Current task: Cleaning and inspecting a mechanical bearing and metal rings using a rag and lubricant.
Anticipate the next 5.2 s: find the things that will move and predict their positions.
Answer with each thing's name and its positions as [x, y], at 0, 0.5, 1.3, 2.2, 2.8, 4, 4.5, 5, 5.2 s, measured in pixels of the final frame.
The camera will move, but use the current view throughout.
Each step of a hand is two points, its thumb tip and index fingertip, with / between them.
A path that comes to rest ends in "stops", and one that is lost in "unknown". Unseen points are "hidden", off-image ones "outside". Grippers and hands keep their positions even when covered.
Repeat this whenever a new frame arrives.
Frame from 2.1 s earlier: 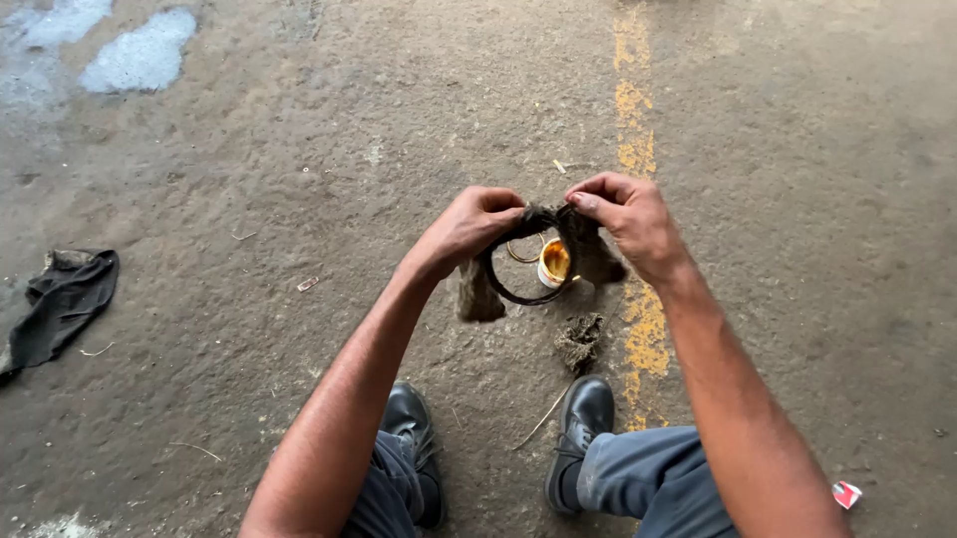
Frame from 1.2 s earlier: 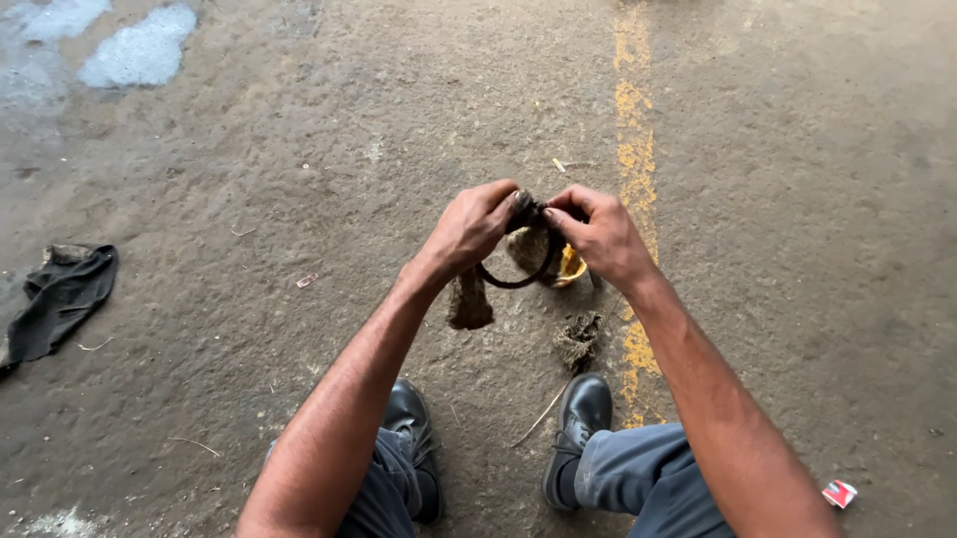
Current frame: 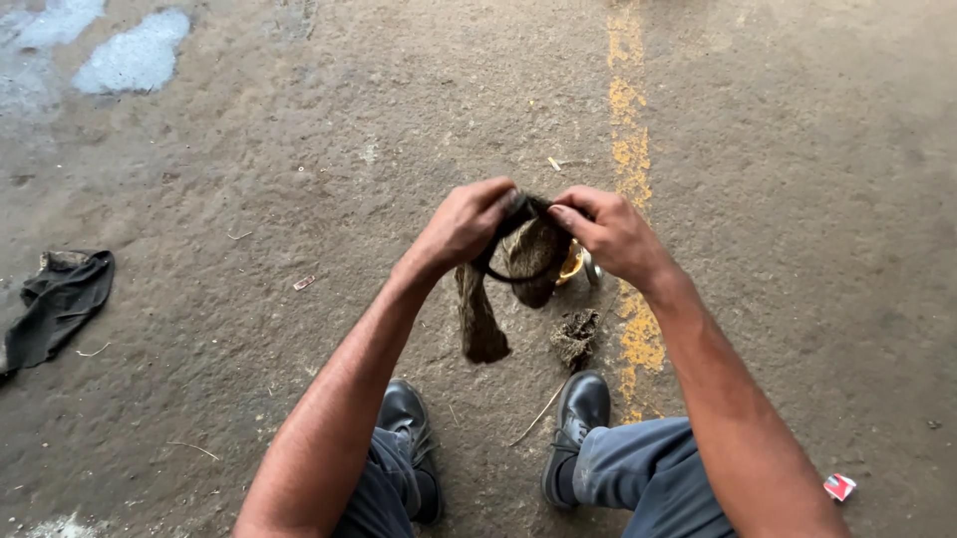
large dark metal ring: [519, 239] [528, 263] [523, 221] [529, 268] [535, 223] [547, 210] [551, 252] [548, 164] [550, 170]
long dirty olive rag: [508, 257] [525, 263] [510, 243] [518, 271] [519, 238] [508, 239] [504, 270] [506, 206] [509, 213]
left hand: [514, 194]/[511, 208] [526, 222]/[515, 234] [488, 182]/[491, 201] [513, 221]/[505, 236] [506, 185]/[508, 193] [497, 190]/[502, 194] [520, 209]/[522, 215] [498, 177]/[516, 174] [504, 186]/[514, 200]
right hand: [555, 214]/[549, 219] [544, 226]/[545, 227] [566, 208]/[560, 225] [546, 225]/[541, 236] [567, 186]/[552, 194] [582, 177]/[559, 164] [562, 208]/[541, 208] [581, 173]/[568, 147] [594, 168]/[574, 145]

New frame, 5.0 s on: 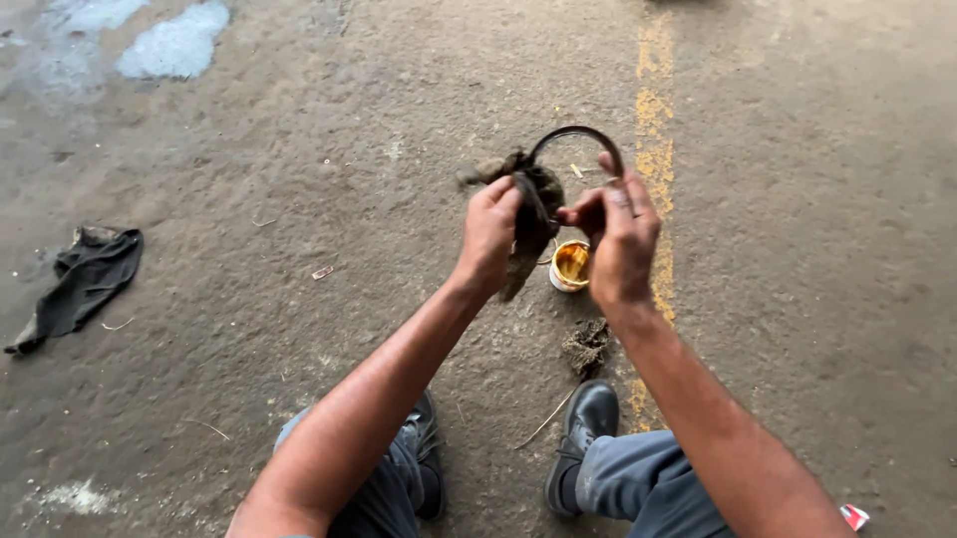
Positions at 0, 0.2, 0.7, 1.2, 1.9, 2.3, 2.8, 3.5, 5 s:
large dark metal ring: [574, 175] [576, 181] [576, 192] [551, 151] [559, 161] [551, 147] [556, 160] [562, 155] [561, 166]
long dirty olive rag: [529, 214] [532, 221] [522, 252] [523, 210] [524, 228] [528, 203] [526, 231] [535, 214] [526, 220]
left hand: [522, 185]/[541, 183] [528, 194]/[537, 208] [527, 194]/[530, 213] [508, 175]/[522, 173] [515, 178]/[523, 192] [507, 174]/[520, 172] [515, 180]/[521, 193] [526, 186]/[536, 186] [516, 183]/[528, 187]
right hand: [607, 185]/[595, 160] [620, 181]/[601, 158] [620, 175]/[592, 161] [579, 200]/[560, 186] [594, 183]/[573, 198] [590, 184]/[568, 203] [590, 185]/[564, 202] [571, 192]/[553, 200] [591, 187]/[575, 208]

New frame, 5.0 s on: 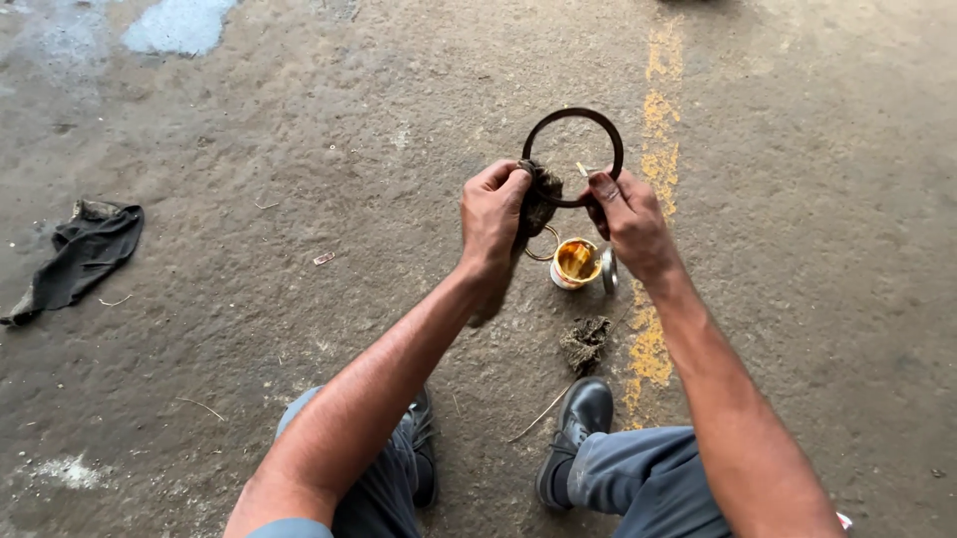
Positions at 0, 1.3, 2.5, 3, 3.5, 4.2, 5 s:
large dark metal ring: [573, 157] [586, 149] [562, 243] [580, 201] [609, 144] [603, 138] [612, 141]
long dirty olive rag: [535, 209] [551, 207] [521, 246] [509, 223] [528, 200] [556, 219] [540, 224]
left hand: [527, 172]/[539, 176] [543, 177]/[556, 176] [538, 198]/[544, 206] [500, 145]/[515, 143] [521, 153]/[533, 150] [552, 177]/[563, 157] [529, 199]/[542, 198]
right hand: [601, 179]/[584, 200] [599, 184]/[575, 200] [590, 233]/[589, 261] [610, 211]/[603, 242] [633, 168]/[611, 193] [626, 167]/[605, 186] [638, 163]/[615, 181]

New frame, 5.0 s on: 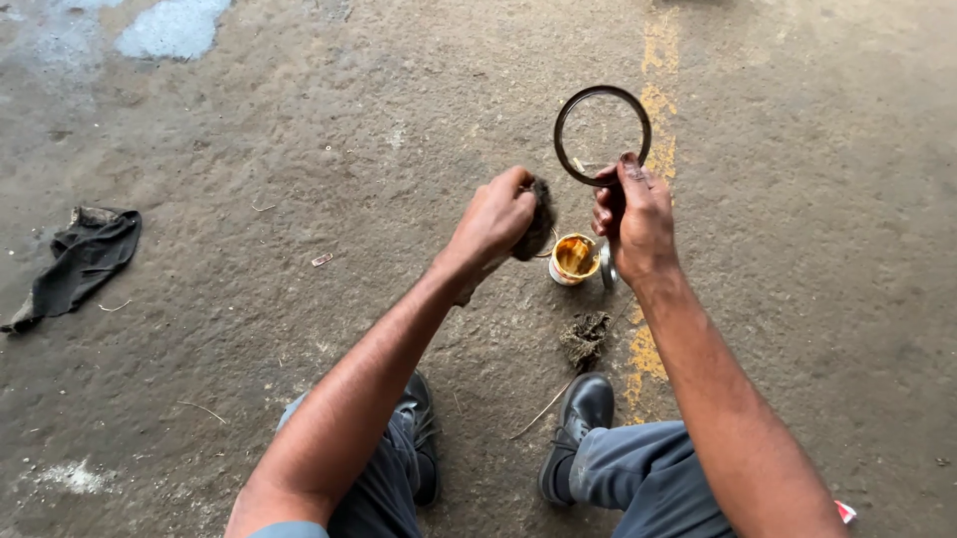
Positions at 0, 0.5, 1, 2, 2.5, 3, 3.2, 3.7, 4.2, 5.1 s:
large dark metal ring: [603, 136] [580, 147] [523, 116] [555, 210] [538, 237] [534, 198] [530, 174] [524, 219] [536, 176] [549, 183]
long dirty olive rag: [534, 221] [546, 237] [532, 190] [574, 217] [562, 241] [551, 253] [530, 257] [568, 255] [544, 252] [558, 241]
left hand: [522, 196]/[536, 195] [536, 158]/[555, 188] [496, 142]/[523, 143] [539, 172]/[539, 202] [551, 192]/[549, 202] [529, 147]/[538, 176] [507, 133]/[531, 153] [556, 178]/[546, 191] [510, 133]/[530, 148] [532, 129]/[545, 152]
right hand: [630, 157]/[607, 176] [607, 169]/[585, 187] [535, 245]/[527, 224] [608, 171]/[588, 168] [575, 206]/[565, 198] [571, 193]/[576, 203] [563, 197]/[557, 207] [568, 204]/[570, 210] [566, 196]/[564, 208] [582, 186]/[590, 195]

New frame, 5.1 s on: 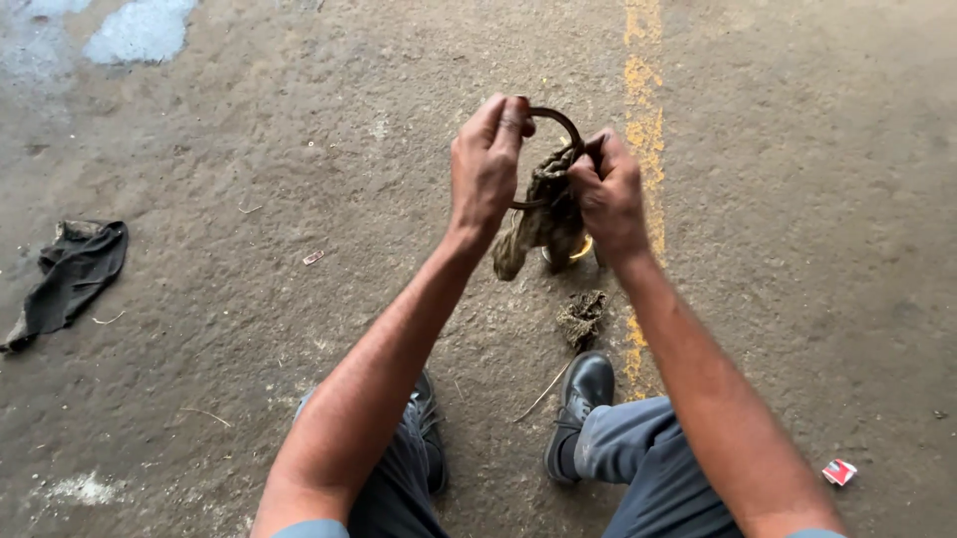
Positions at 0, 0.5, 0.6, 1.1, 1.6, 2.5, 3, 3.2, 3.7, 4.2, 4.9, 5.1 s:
large dark metal ring: [535, 157] [523, 162] [523, 176] [524, 140] [482, 128] [499, 136] [490, 158] [492, 149] [541, 141] [563, 160] [584, 160] [586, 165]
long dirty olive rag: [544, 214] [528, 239] [542, 238] [532, 200] [516, 234] [509, 235] [493, 264] stops
frayed dirty olive rag: [580, 318] [580, 318] [580, 318] [580, 318] [580, 318] [580, 318] [580, 318] [553, 310] [639, 140] [574, 220] [590, 165] [590, 177]
left hand: [514, 101]/[530, 124] [491, 108]/[507, 119] [523, 118]/[529, 140] [479, 114]/[504, 129] [429, 117]/[457, 117] [457, 119]/[486, 117] [449, 137]/[477, 140] [451, 128]/[478, 130] [520, 93]/[539, 108] [544, 93]/[571, 126] [506, 114]/[523, 117] [548, 141]/[554, 126]
right hand: [570, 158]/[578, 167] [570, 162]/[573, 178] [566, 174]/[571, 186] [561, 166]/[555, 186] [550, 180]/[539, 184] [534, 214]/[516, 191] [555, 336]/[562, 338] [561, 331]/[570, 330] [658, 105]/[644, 107] [596, 127]/[582, 130] [626, 121]/[618, 139] [626, 124]/[615, 142]

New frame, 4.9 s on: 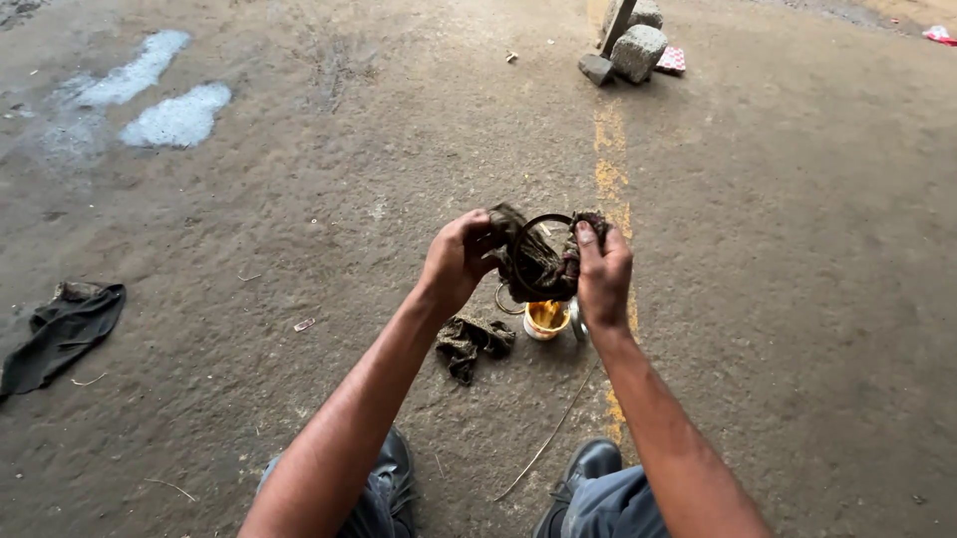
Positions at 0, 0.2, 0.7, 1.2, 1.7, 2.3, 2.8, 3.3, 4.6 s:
large dark metal ring: [550, 256] [552, 260] [512, 294] [501, 224] [498, 235] [494, 295] [497, 246] [533, 246] [508, 252]
frayed dirty olive rag: [541, 262] [540, 271] [515, 294] [504, 265] [536, 258] [513, 292] [514, 272] [544, 276] [530, 297]
left hand: [485, 217]/[499, 219] [519, 239]/[524, 228] [518, 249]/[518, 251] [463, 196]/[480, 205] [461, 199]/[472, 206] [512, 250]/[504, 255] [466, 208]/[479, 215] [503, 216]/[500, 225] [489, 212]/[498, 230]
right hand: [583, 226]/[578, 239] [584, 228]/[576, 242] [536, 256]/[537, 265] [539, 262]/[523, 266] [589, 239]/[574, 227] [519, 267]/[531, 278] [529, 267]/[531, 274] [574, 246]/[567, 251] [547, 263]/[541, 275]

